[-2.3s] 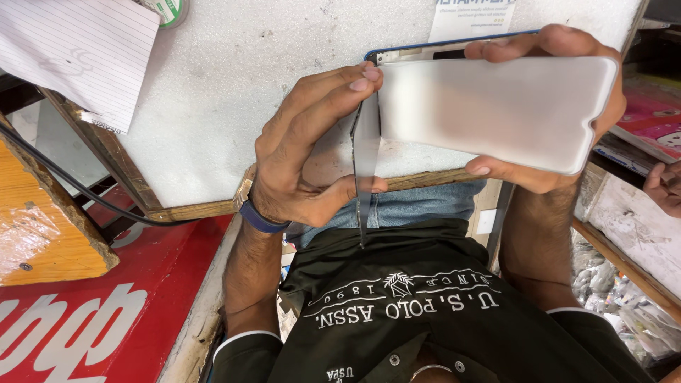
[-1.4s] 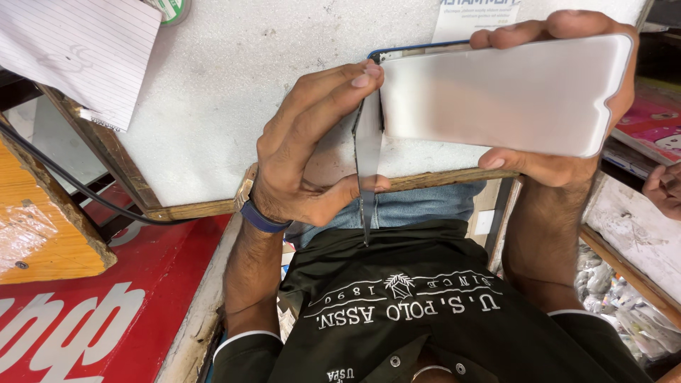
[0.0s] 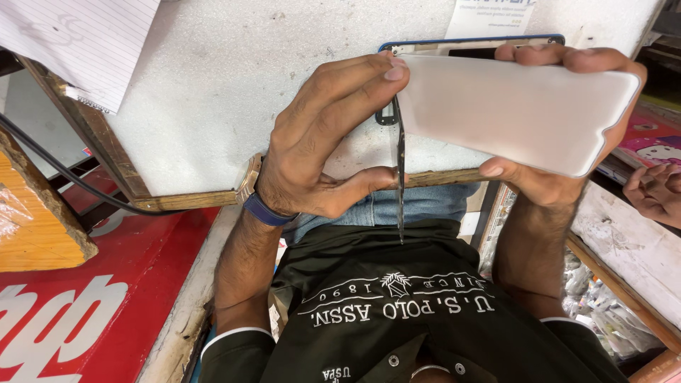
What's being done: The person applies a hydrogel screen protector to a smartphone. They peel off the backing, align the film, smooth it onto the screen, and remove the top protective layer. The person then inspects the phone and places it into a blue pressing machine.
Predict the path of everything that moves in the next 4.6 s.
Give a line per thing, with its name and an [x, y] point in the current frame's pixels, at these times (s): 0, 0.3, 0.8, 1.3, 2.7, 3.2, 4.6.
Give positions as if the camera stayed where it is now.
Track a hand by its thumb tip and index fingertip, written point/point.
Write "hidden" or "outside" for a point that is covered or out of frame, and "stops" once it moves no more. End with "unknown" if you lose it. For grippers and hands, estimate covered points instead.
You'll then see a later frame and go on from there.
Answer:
frosted white film sheet: [513, 111] [508, 112] [523, 114] [514, 132] hidden hidden hidden
cracked black phone screen: [401, 154] [391, 151] [396, 150] [396, 154] [399, 157] [395, 158] [423, 139]
left hand: [409, 187]/[393, 83] [410, 185]/[392, 83] [408, 179]/[396, 81] [410, 191]/[396, 81] [404, 209]/[390, 96] [402, 213]/[389, 98] [429, 179]/[414, 70]
right hand: [481, 162]/[575, 70] [483, 166]/[576, 80] [489, 168]/[595, 62] [447, 194]/[490, 28] [396, 206]/[411, 124] [391, 206]/[402, 128] [450, 194]/[439, 118]

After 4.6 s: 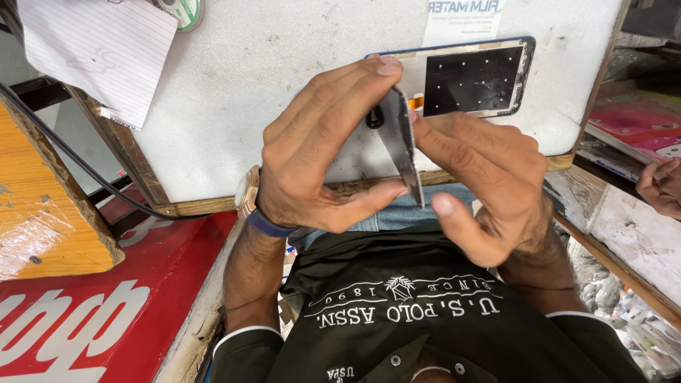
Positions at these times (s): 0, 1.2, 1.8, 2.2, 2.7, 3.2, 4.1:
cracked black phone screen: [400, 144] [492, 102] [516, 82] [527, 79] [537, 73] [543, 72] [561, 67]
left hand: [412, 181]/[384, 81] [494, 63]/[490, 51] [483, 54]/[468, 49] [499, 43]/[479, 41] [482, 57]/[457, 58] [489, 53]/[459, 54] [486, 63]/[492, 42]
right hand: [429, 194]/[414, 123] [486, 137]/[476, 130] [536, 120]/[505, 146] [495, 125]/[491, 135] [512, 119]/[508, 135] [479, 129]/[480, 129] [504, 116]/[493, 122]

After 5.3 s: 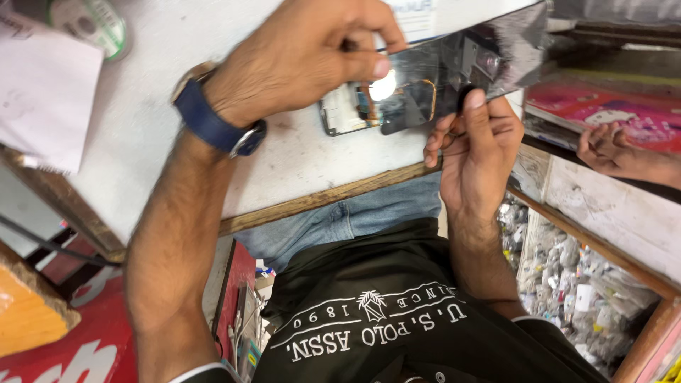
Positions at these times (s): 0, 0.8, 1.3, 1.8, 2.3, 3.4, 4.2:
cracked black phone screen: [463, 69] [435, 80] [413, 86] [402, 87] [403, 86] [400, 87] [401, 91]
blue smartphone body: [388, 96] [388, 96] [388, 96] [391, 80] [393, 83] [394, 85] [394, 89]
left hand: [388, 64]/[395, 46] [371, 73]/[383, 51] [366, 119]/[367, 52] [380, 140]/[386, 46] [382, 135]/[387, 47] [379, 131]/[380, 50] [379, 138]/[375, 51]
right hand: [480, 94]/[461, 109] [490, 96]/[507, 62] [466, 105]/[489, 74] [459, 114]/[473, 81] [471, 110]/[482, 78] [419, 126]/[437, 43] [422, 122]/[481, 18]

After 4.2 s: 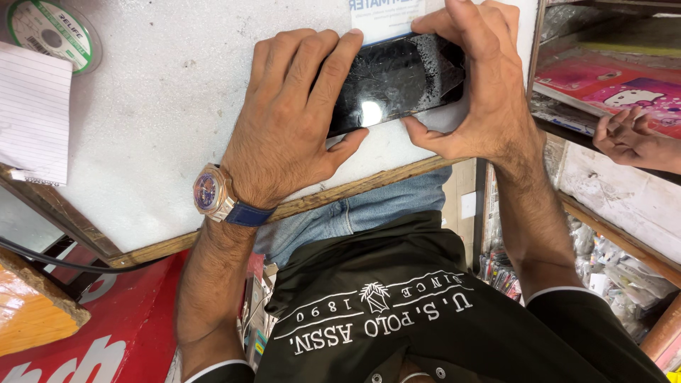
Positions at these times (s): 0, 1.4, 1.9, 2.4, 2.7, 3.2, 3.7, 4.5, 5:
cracked black phone screen: [383, 83] [377, 87] [382, 87] [398, 81] [397, 82] [396, 85] [396, 88] [408, 91] [405, 88]
blue smartphone body: [381, 80] [377, 84] [383, 85] [393, 77] [394, 78] [393, 79] [392, 79] [440, 40] [435, 40]
left hand: [366, 132]/[351, 42] [335, 152]/[309, 3] [333, 155]/[319, 16] [397, 132]/[389, 36] [397, 131]/[394, 41] [402, 136]/[398, 50] [400, 136]/[398, 50] [411, 140]/[417, 46] [408, 135]/[413, 44]
right hand: [411, 113]/outside [401, 115]/outside [400, 123]/outside [470, 116]/[514, 50] [468, 122]/[517, 62] [467, 126]/[516, 62] [468, 126]/[516, 60] [469, 107]/[479, 68] [464, 103]/[471, 67]

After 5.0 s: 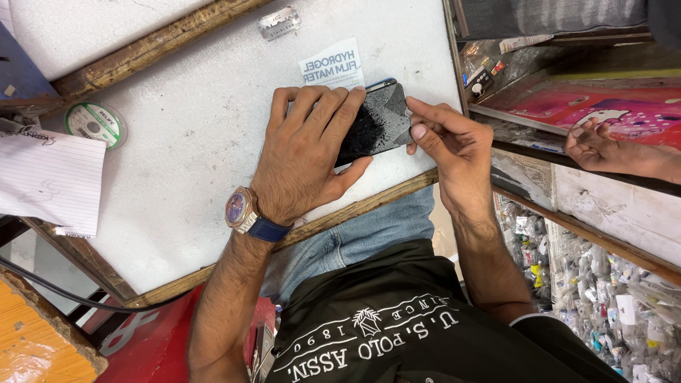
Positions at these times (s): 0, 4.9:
cracked black phone screen: [362, 123] outside
blue smartphone body: [375, 86] outside

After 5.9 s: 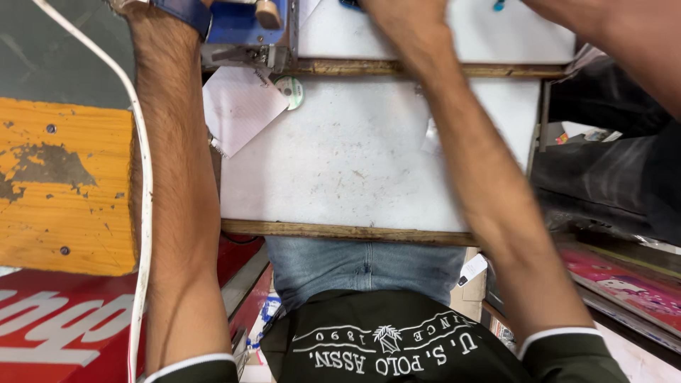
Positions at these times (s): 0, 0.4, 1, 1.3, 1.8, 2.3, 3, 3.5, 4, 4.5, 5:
cracked black phone screen: outside outside [446, 43] [432, 8] [445, 40] [457, 61] [455, 59] [453, 61] [450, 67] [448, 70] [443, 74]
blue smartphone body: outside outside [441, 42] [430, 5] [443, 34] [456, 55] [454, 53] [452, 56] [449, 62] [447, 65] [442, 69]

